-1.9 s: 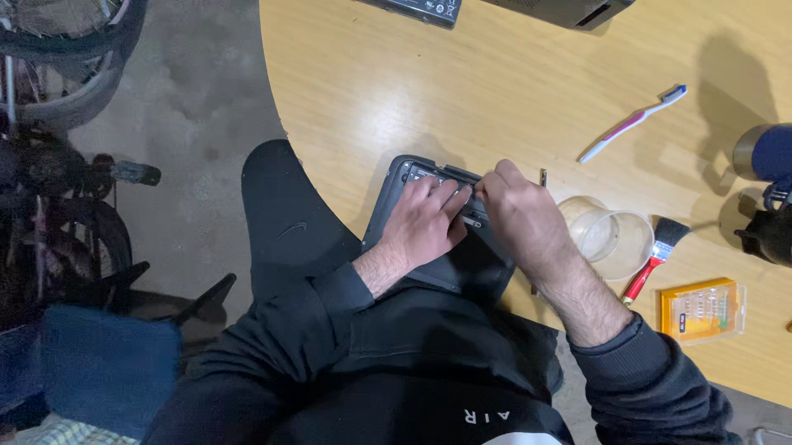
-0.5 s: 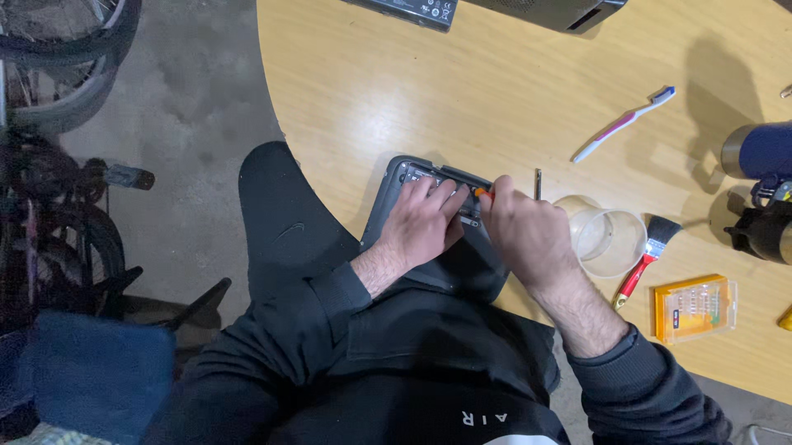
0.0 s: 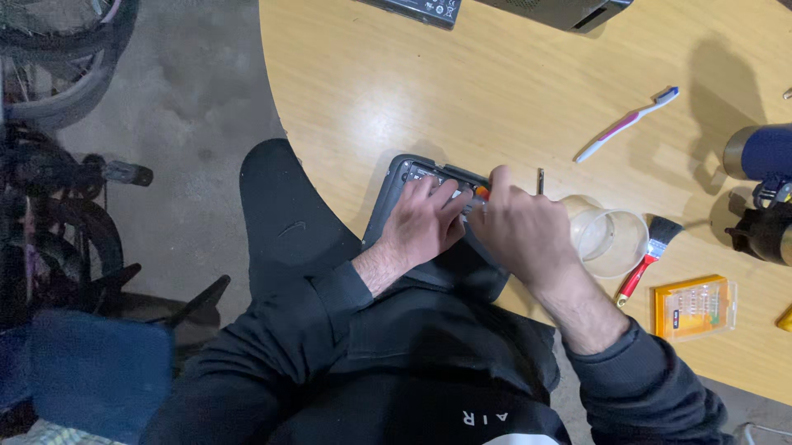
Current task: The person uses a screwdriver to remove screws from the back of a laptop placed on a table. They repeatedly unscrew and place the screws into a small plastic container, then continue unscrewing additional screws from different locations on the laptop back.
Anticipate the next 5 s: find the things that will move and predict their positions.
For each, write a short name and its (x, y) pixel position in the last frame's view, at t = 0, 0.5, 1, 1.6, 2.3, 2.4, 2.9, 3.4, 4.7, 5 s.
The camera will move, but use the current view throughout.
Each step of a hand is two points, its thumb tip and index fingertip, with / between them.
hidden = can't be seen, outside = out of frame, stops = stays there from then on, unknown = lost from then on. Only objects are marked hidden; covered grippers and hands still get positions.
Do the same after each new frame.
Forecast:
orange and red screwdriver: (484, 193) (487, 194) (489, 191) (486, 192) (485, 191) (488, 193) (510, 234) (605, 307) (656, 255) (616, 278)
small dark gray laptop: (442, 230) (442, 230) (442, 230) (442, 230) (442, 230) (442, 230) (442, 230) (442, 230) (463, 200) (474, 187)
left hand: (456, 218)/(465, 199) (456, 219)/(467, 199) (457, 220)/(468, 194) (456, 221)/(467, 194) (457, 220)/(470, 190) (459, 222)/(471, 190) (463, 218)/(476, 192) (453, 244)/(470, 210) (461, 264)/(467, 194) (473, 250)/(487, 199)
right hand: (482, 199)/(500, 195) (490, 199)/(506, 209) (491, 196)/(506, 193) (490, 198)/(510, 202) (490, 195)/(505, 196) (476, 201)/(489, 198) (501, 233)/(515, 226) (611, 305)/(604, 300) (682, 263)/(669, 255) (659, 288)/(637, 279)

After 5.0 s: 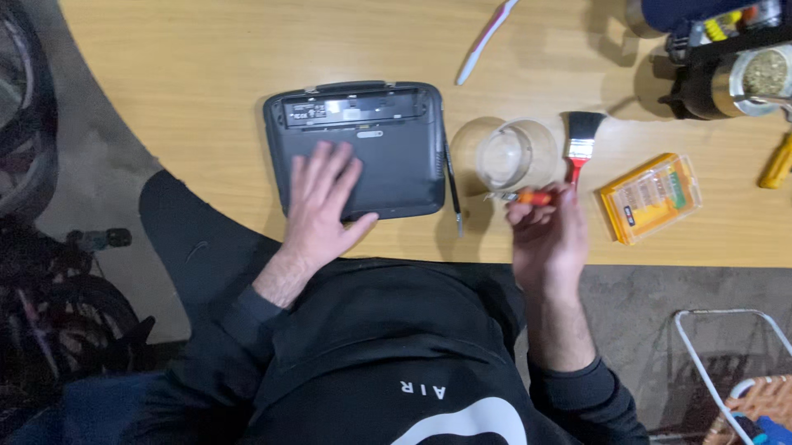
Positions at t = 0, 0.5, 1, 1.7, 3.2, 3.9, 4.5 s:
orange and red screwdriver: (530, 197) (481, 221) (479, 217) (472, 223) (451, 212) (447, 211) (456, 215)
left hand: (378, 215)/(362, 160) (414, 219)/(403, 210) (418, 212)/(422, 207) stops
right hand: (572, 192)/(551, 190) (479, 216)/(489, 214) (476, 213)/(487, 212) (459, 219)/(474, 220) (452, 217)/(468, 215) (456, 212)/(449, 211) (456, 217)/(454, 212)

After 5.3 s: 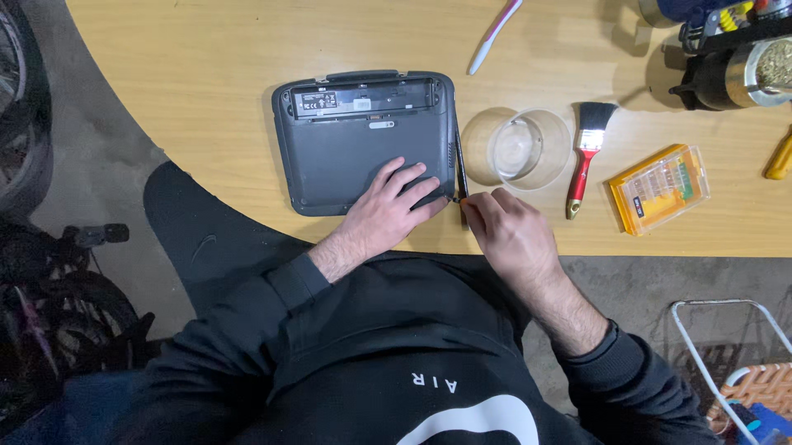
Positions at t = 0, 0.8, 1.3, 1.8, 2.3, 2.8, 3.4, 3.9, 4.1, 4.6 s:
right hand: (473, 207)/(474, 203) (466, 205)/(485, 207) (464, 208)/(482, 202) (465, 211)/(482, 203) (462, 209)/(484, 193) (467, 203)/(490, 202) stops

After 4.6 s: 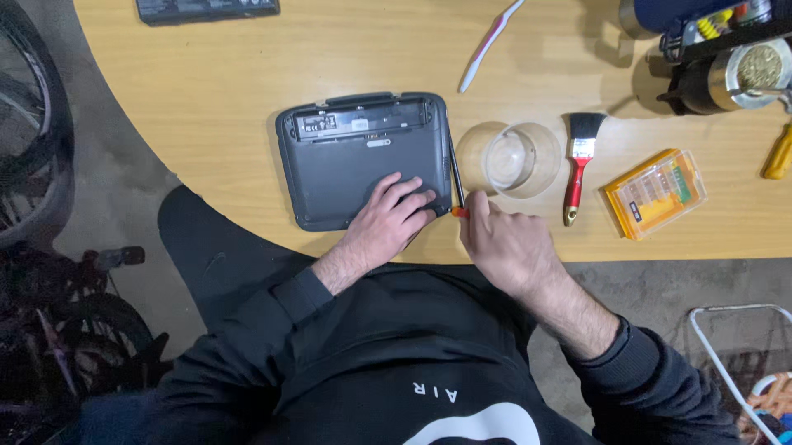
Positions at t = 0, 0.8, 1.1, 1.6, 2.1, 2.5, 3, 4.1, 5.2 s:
orange and red screwdriver: (462, 213) (459, 214) (461, 213) (456, 213) (476, 220) (579, 184) (567, 171) (348, 213) (348, 221)
left hand: (431, 216)/(431, 212) (429, 216)/(430, 213) (430, 216)/(431, 213) (429, 216)/(430, 213) (429, 217)/(440, 210) (418, 214)/(435, 197) (305, 229)/(284, 208) (322, 243)/(301, 199) (319, 241)/(299, 200)
right hand: (464, 219)/(479, 214) (461, 218)/(483, 210) (460, 220)/(477, 205) (462, 217)/(469, 211) (476, 222)/(482, 214) (579, 182)/(581, 172) (559, 165)/(565, 161) (340, 217)/(344, 205) (341, 222)/(343, 216)

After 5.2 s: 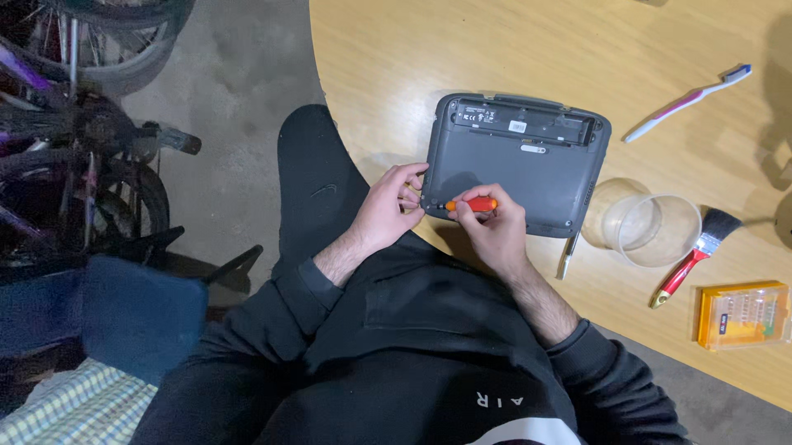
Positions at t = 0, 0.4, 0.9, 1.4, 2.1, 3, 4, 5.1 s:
orange and red screwdriver: (468, 205) (467, 206) (468, 207) (468, 207) (465, 207) (440, 210) stops
right hand: (461, 203)/(466, 198) (460, 203)/(466, 200) (461, 204)/(468, 202) (461, 204)/(467, 203) (456, 205)/(462, 202) (437, 214)/(457, 206) (439, 212)/(457, 217) (442, 217)/(455, 207)

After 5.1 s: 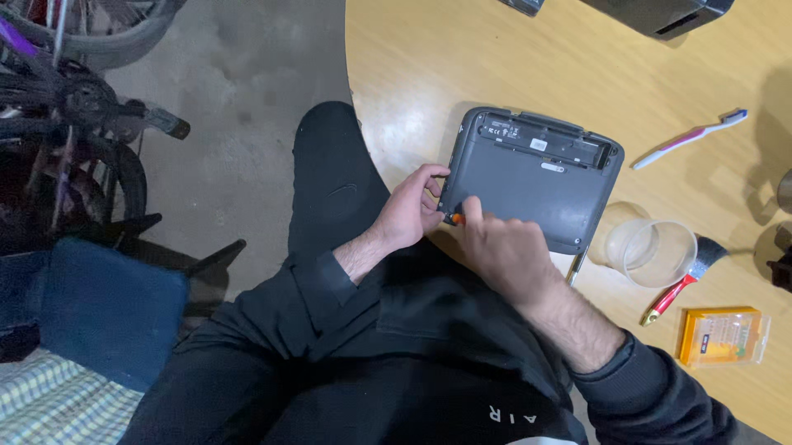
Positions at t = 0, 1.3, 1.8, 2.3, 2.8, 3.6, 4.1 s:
orange and red screwdriver: (458, 219) (457, 221) (457, 218) (452, 219) (449, 218) (626, 307) (698, 259)
left hand: (443, 216)/(447, 173) (443, 217)/(446, 175) (444, 215)/(446, 170) (440, 216)/(444, 174) (440, 216)/(444, 174) (477, 224)/(501, 205) (484, 230)/(510, 208)
right hand: (466, 227)/(479, 219) (464, 227)/(480, 232) (457, 228)/(475, 219) (463, 216)/(479, 217) (454, 221)/(468, 222) (627, 302)/(625, 294) (690, 258)/(708, 252)

